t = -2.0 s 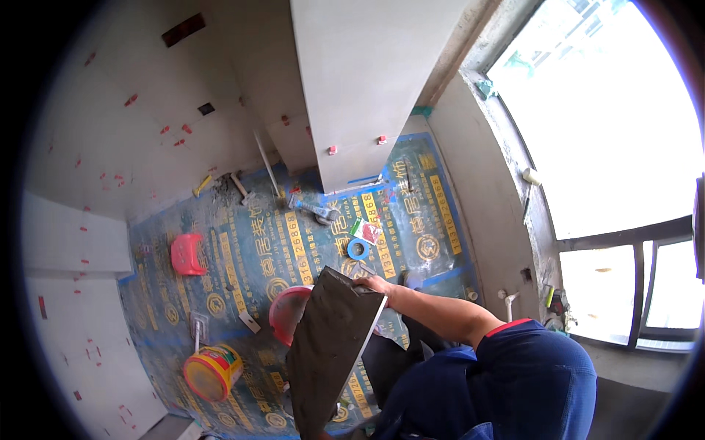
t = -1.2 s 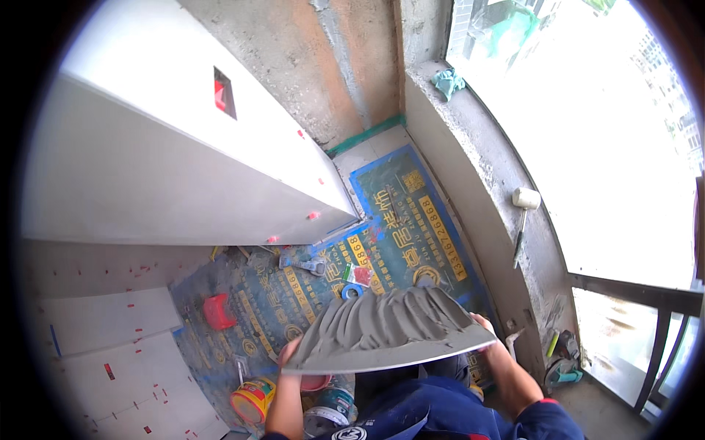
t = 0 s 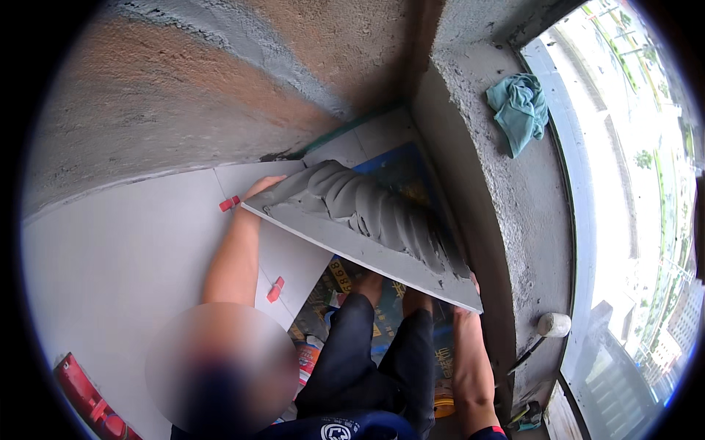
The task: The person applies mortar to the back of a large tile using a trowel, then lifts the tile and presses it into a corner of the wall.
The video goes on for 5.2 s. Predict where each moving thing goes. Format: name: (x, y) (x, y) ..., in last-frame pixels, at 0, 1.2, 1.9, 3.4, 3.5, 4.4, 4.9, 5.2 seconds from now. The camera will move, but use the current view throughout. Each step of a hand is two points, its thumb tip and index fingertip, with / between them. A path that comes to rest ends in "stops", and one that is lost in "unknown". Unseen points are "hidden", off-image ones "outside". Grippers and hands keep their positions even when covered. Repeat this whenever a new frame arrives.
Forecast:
large gray tile: (363, 223) (352, 194) (353, 185) (368, 170) (363, 165) (373, 137) (357, 176) (370, 176)
left hand: (286, 175)/(297, 178) (282, 159)/(293, 158) (273, 150)/(283, 149) (362, 173)/(367, 162) (363, 174)/(369, 161) (356, 158)/(359, 156) (252, 166)/(247, 152) (237, 161)/(241, 146)
right hand: (469, 271)/(460, 263) (469, 229)/(457, 222) (473, 203)/(461, 193) (485, 224)/(490, 217) (483, 223)/(490, 215) (496, 199)/(491, 201) (493, 212)/(493, 206) (486, 208)/(473, 197)

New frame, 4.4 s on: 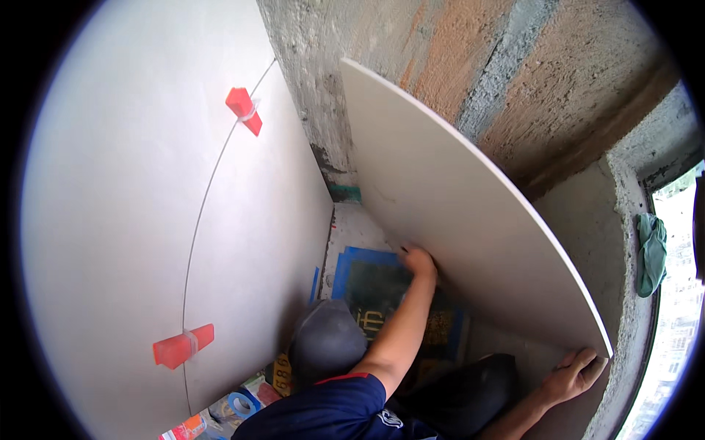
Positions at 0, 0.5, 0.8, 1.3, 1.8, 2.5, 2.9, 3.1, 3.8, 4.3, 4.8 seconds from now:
large gray tile: (463, 220) (485, 239) (482, 255) (474, 233) (466, 240) (453, 217) (459, 219) (462, 221) (456, 204) (455, 192) (456, 188)
left hand: (403, 240)/(404, 241) (336, 104)/(331, 98) (335, 66)/(341, 77) (389, 76)/(349, 71) (352, 88)/(339, 82) (331, 66)/(306, 71) (458, 157)/(440, 121) (465, 160)/(449, 122) (445, 138)/(420, 97) (456, 130)/(433, 95) (438, 84)/(402, 63)
right hand: (597, 347)/(587, 351) (584, 365)/(578, 358) (551, 363)/(531, 347) (525, 330)/(518, 320) (527, 311)/(533, 308) (540, 300)/(541, 291) (529, 288)/(533, 294) (533, 287)/(536, 292) (540, 267)/(545, 276) (549, 248)/(549, 254) (555, 247)/(551, 257)

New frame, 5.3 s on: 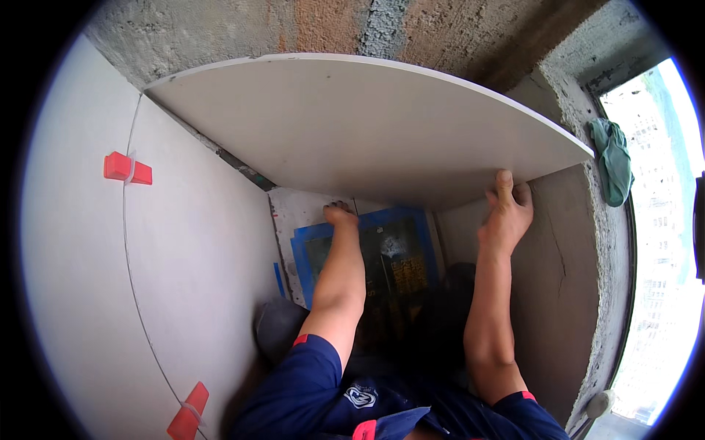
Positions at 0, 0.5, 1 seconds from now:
large gray tile: (366, 132) (362, 133) (389, 131)
left hand: (326, 206)/(333, 199) (347, 203)/(359, 194) (374, 200)/(373, 198)

